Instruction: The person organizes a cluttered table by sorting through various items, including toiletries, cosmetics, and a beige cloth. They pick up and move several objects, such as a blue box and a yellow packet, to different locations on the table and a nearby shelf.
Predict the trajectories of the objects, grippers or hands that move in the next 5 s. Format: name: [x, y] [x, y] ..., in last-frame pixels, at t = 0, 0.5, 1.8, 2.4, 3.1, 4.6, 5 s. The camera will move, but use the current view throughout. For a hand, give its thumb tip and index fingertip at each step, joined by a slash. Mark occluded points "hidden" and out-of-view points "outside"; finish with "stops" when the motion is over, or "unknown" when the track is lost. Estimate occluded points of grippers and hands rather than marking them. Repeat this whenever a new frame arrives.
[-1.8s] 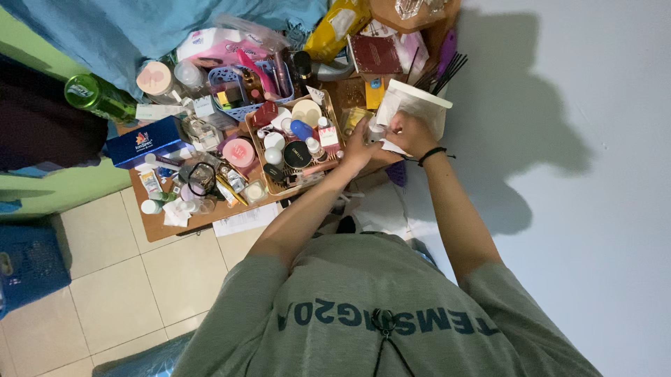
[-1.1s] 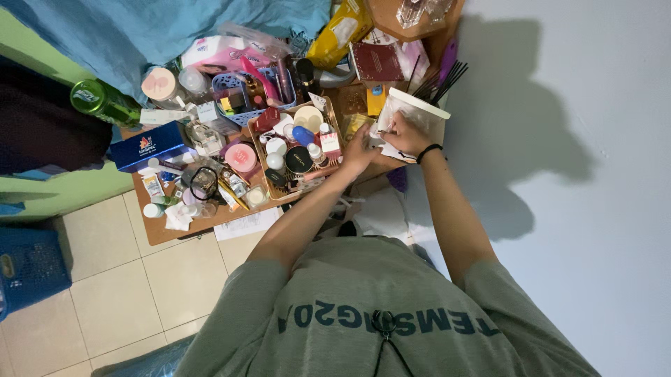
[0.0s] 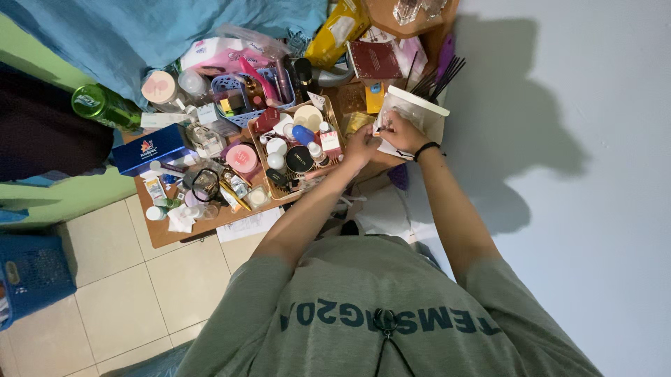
white box with hinged lid: [414, 118] [418, 116] [420, 125] [452, 143] [447, 126] [436, 118] [436, 118]
left hand: [383, 139]/[380, 123] [382, 136]/[374, 128] [379, 133]/[380, 120] [419, 172]/[408, 149] [420, 160]/[409, 136] [380, 147]/[381, 133] [351, 147]/[354, 135]
right hand: [382, 133]/[385, 121] [389, 136]/[398, 122] [440, 136]/[432, 138] [478, 144]/[471, 142] [464, 133]/[467, 125] [389, 162]/[378, 163] [367, 151]/[364, 146]

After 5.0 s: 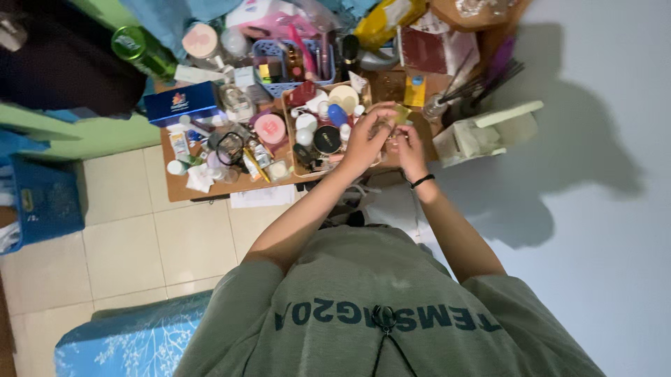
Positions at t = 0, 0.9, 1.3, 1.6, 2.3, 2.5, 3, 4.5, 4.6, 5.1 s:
large yellow packet: [388, 18] outside outside outside outside [380, 5] [428, 57] [499, 79] [504, 79] [508, 95]
left hand: [388, 125]/[394, 113] [299, 76]/[301, 70] [296, 69]/[299, 64] [299, 66]/[302, 62] [317, 58]/[317, 44] [336, 57]/[325, 20] [399, 94]/[398, 86] [465, 91]/[472, 80] [463, 95]/[478, 80] [457, 111]/[477, 88]
right hand: [399, 134]/[396, 129] [378, 24]/[366, 4] [377, 19]/[374, 13] outside [415, 5]/outside [424, 35]/[427, 27] [471, 70]/[475, 60] [462, 113]/[494, 88] [462, 115]/[491, 92] [464, 125]/[481, 100]

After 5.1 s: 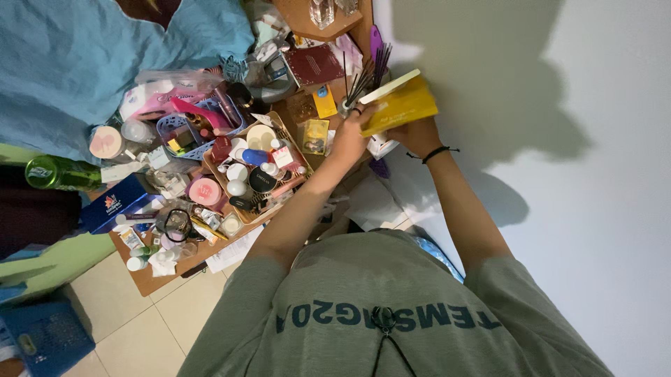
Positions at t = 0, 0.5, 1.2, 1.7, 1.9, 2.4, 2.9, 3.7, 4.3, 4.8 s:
large yellow packet: [399, 106] [398, 101] [403, 99] [404, 96] [405, 95] [403, 92] [408, 103] [403, 104] [400, 108] [401, 112]
left hand: [371, 129]/[377, 105] [368, 122]/[372, 115] [376, 121]/[369, 123] [368, 115]/[366, 110] [366, 116]/[367, 107] [369, 114]/[367, 111] [372, 112]/[372, 92] [369, 119]/[369, 114] [367, 120]/[366, 119] [367, 121]/[366, 113]
right hand: [386, 136]/[390, 109] [388, 135]/[392, 128] [387, 132]/[388, 124] [383, 134]/[378, 118] [381, 131]/[375, 119] [377, 135]/[381, 128] [382, 131]/[377, 118] [381, 134]/[381, 126] [379, 130]/[380, 123] [387, 134]/[392, 129]

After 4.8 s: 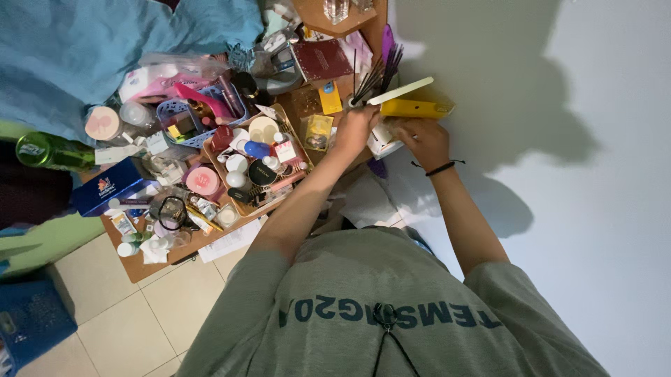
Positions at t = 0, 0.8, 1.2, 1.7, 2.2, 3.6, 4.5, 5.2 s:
large yellow packet: [415, 109] [427, 119] stops
left hand: [377, 116]/[377, 108] [349, 126]/[344, 121] [269, 134]/[264, 132] [203, 161]/[203, 162] [174, 172]/[177, 173] [177, 173]/[179, 174] [240, 204]/[231, 197] [260, 217]/[258, 213]
right hand: [397, 130]/[402, 126] [366, 153]/[372, 148] [325, 134]/[327, 129] [270, 95]/[276, 70] [275, 95]/[277, 75] [265, 82]/[260, 74] [323, 134]/[332, 134] [330, 141]/[337, 141]

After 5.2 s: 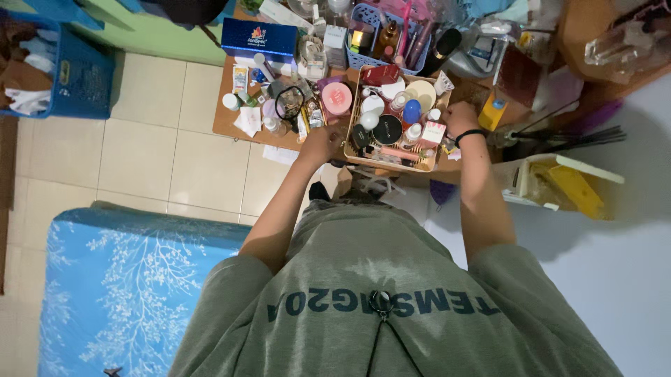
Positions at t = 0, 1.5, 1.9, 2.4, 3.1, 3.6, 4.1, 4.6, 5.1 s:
long blue box: [259, 38] [247, 27] [260, 33] [254, 28] [253, 29] [255, 13] stops
maroon book: [519, 75] [519, 75] [519, 75] [519, 75] [519, 75] [519, 75] [526, 45] [556, 52] hidden
left hand: [341, 139]/[340, 134] [226, 48]/[227, 20] [237, 42]/[242, 6] [241, 51]/[239, 6] [239, 52]/[236, 13] outside outside [408, 1]/outside [487, 44]/[492, 35]
right hand: [442, 112]/[446, 117] [346, 58]/[349, 52] [332, 63]/[338, 54] [330, 66]/[335, 54] [459, 48]/[467, 43] [483, 70]/[513, 47] [498, 67]/[518, 54] [528, 60]/[535, 59] [539, 57]/[550, 56]

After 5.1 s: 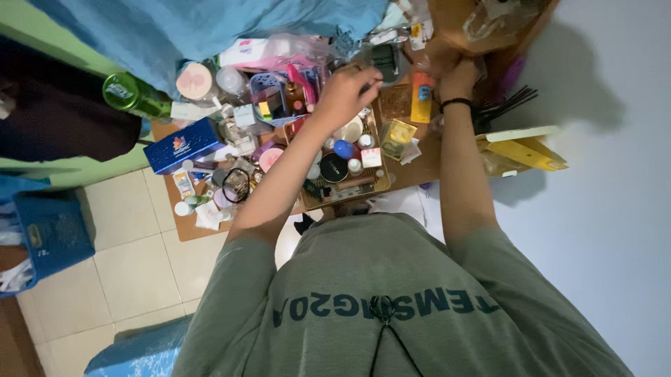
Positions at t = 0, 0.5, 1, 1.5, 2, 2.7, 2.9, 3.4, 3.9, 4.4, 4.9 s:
small yellow bottle: [421, 101] [421, 101] [421, 101] [421, 101] [408, 91] [414, 61] [407, 29] hidden hidden hidden [399, 39]
left hand: [378, 85]/[379, 77] [418, 78]/[430, 72] [436, 63]/[438, 42] [426, 62]/[431, 46] [398, 107]/[419, 71] [411, 73]/[418, 62] [411, 60]/[404, 46] [409, 34]/[408, 29] [402, 36]/[403, 38] [411, 35]/[411, 21] [425, 61]/[423, 55]
right hand: [443, 60]/[453, 55] [432, 55]/[440, 60] [436, 65]/[441, 53] [488, 75]/[490, 59] [490, 78]/[494, 61] [489, 77]/[492, 62] [489, 79]/[490, 65] [492, 79]/[494, 63] [492, 76]/[492, 61] [489, 75]/[490, 59] [494, 74]/[495, 58]

